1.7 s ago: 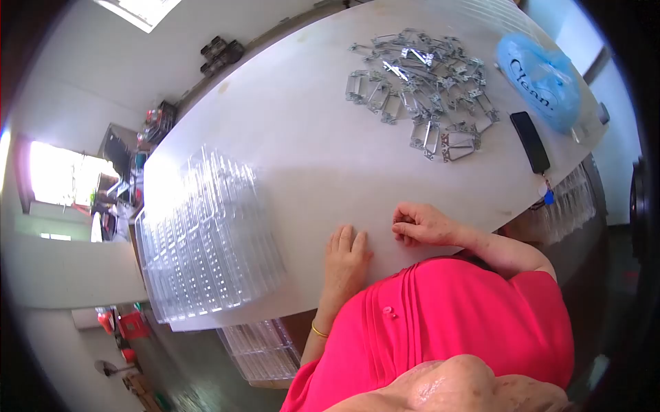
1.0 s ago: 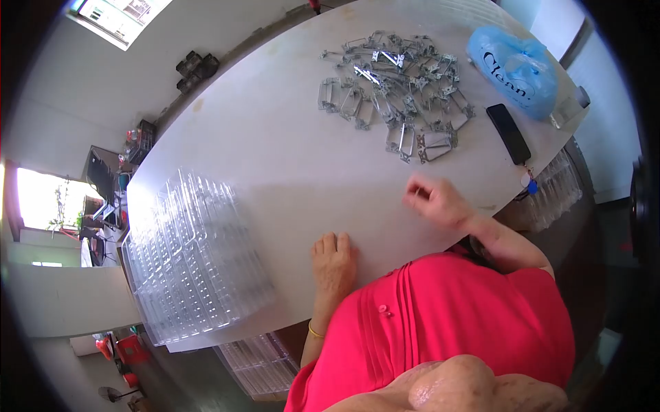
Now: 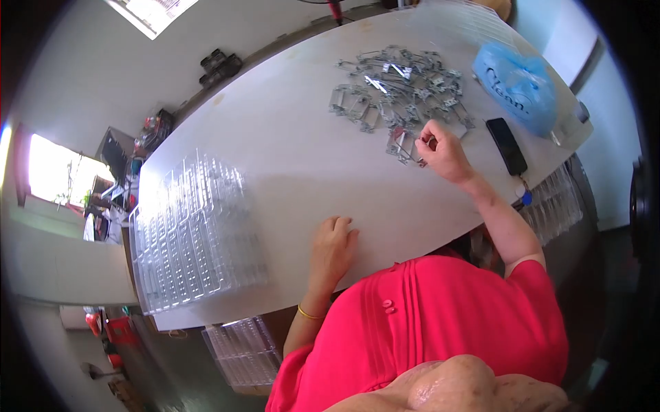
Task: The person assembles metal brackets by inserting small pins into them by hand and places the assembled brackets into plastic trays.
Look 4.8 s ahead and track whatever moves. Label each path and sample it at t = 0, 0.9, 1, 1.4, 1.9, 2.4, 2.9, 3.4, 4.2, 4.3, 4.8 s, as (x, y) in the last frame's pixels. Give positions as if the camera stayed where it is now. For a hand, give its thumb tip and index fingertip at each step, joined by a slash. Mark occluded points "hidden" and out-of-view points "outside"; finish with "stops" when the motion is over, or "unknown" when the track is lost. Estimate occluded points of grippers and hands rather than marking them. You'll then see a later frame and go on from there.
rectangular metal bracket: (426, 150) (375, 187) (374, 187) (366, 193) (371, 200) (370, 198) (372, 206) (371, 207) (364, 204) (365, 205) (376, 210)
thin metal pin tool: hidden (383, 182) (382, 182) (382, 168) (374, 167) (364, 181) (366, 187) (378, 167) (370, 175) (368, 177) (374, 189)
left hand: (355, 233)/(348, 220) (367, 188)/(372, 192) (365, 187)/(370, 190) (353, 191)/(360, 194) (360, 200)/(369, 202) (373, 210)/(370, 207) (373, 217)/(370, 212) (375, 216)/(371, 217) (359, 209)/(359, 216) (364, 212)/(364, 215) (373, 225)/(372, 220)
right hand: (419, 144)/(428, 141) (377, 168)/(384, 170) (377, 167)/(384, 169) (382, 164)/(385, 163) (376, 170)/(379, 161) (371, 180)/(385, 183) (370, 187)/(371, 183) (376, 163)/(377, 163) (374, 175)/(380, 172) (374, 177)/(386, 179) (377, 183)/(379, 192)

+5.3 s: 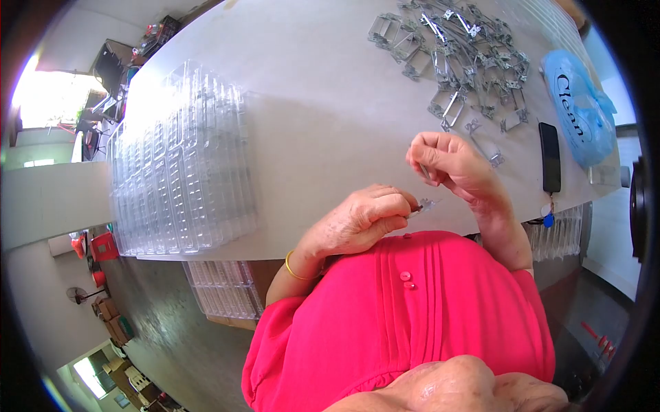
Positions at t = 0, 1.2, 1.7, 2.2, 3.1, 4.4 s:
rectangular metal bracket: (415, 209) (364, 161) (380, 157) (387, 172) (387, 167) (383, 171)
thin metal pin tool: (424, 170) (418, 160) (428, 149) (412, 155) stops
left hand: (405, 220)/(402, 217) (361, 167)/(359, 173) (374, 187)/(375, 160) (364, 165)/(374, 184) (373, 177)/(381, 184) (386, 187)/(384, 190)
right hand: (417, 145)/(418, 161) (422, 154)/(429, 157) (423, 148)/(434, 149) (417, 160)/(426, 155) (419, 154)/(432, 157) (421, 152)/(429, 168)

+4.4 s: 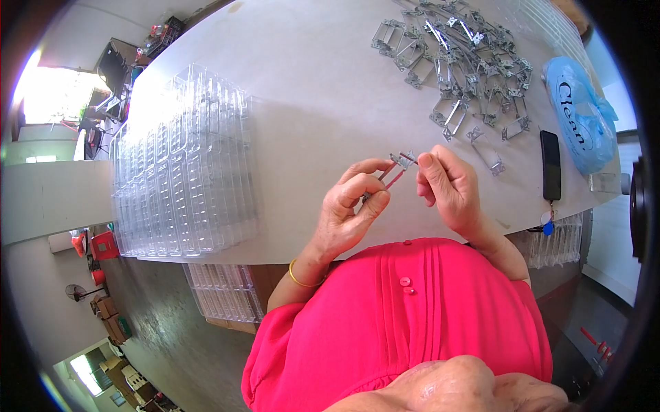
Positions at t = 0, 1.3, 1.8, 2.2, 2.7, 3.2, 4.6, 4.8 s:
rectangular metal bracket: (385, 179) (385, 174) (383, 173) (393, 188) (405, 205) (390, 175) (388, 174) (391, 186)
thin metal pin tool: (414, 160) (428, 154) (418, 156) (412, 159) (423, 164) (420, 162) hidden hidden
left hand: (387, 195)/(385, 198) (363, 175)/(369, 189) (379, 193)/(382, 198) (390, 204)/(385, 205) (399, 218)/(392, 221) (372, 182)/(380, 193) (368, 173)/(371, 171) (381, 176)/(380, 180)
right hand: (423, 161)/(430, 177) (430, 159)/(440, 151) (427, 162)/(436, 172) (429, 150)/(420, 168) (423, 160)/(422, 164) (421, 168)/(428, 165) (415, 180)/(427, 187) (403, 193)/(416, 201)

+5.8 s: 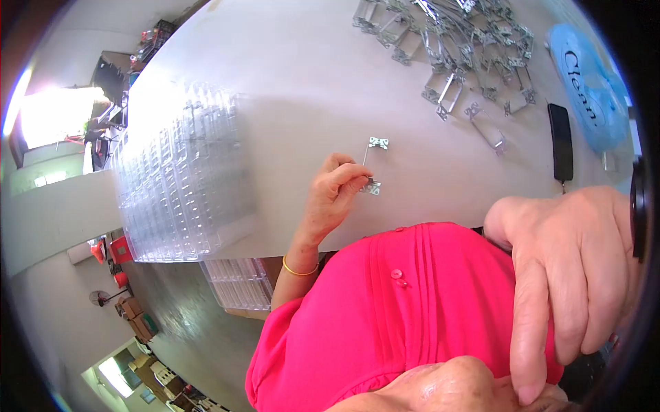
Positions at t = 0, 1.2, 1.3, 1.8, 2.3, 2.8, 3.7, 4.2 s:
left hand: (363, 181)/(370, 175) (350, 171)/(356, 165) (349, 170)/(356, 164) (343, 172)/(355, 164) (339, 176)/(355, 164) (335, 178)/(354, 165) (350, 183)/(352, 165) (354, 179)/(352, 176)
right hand: (613, 316)/(612, 313) (611, 301)/(603, 324) (611, 293)/(601, 323) (614, 298)/(605, 326) (607, 299)/(601, 322) (604, 302)/(595, 329) (612, 303)/(602, 321) (595, 322)/(597, 299)

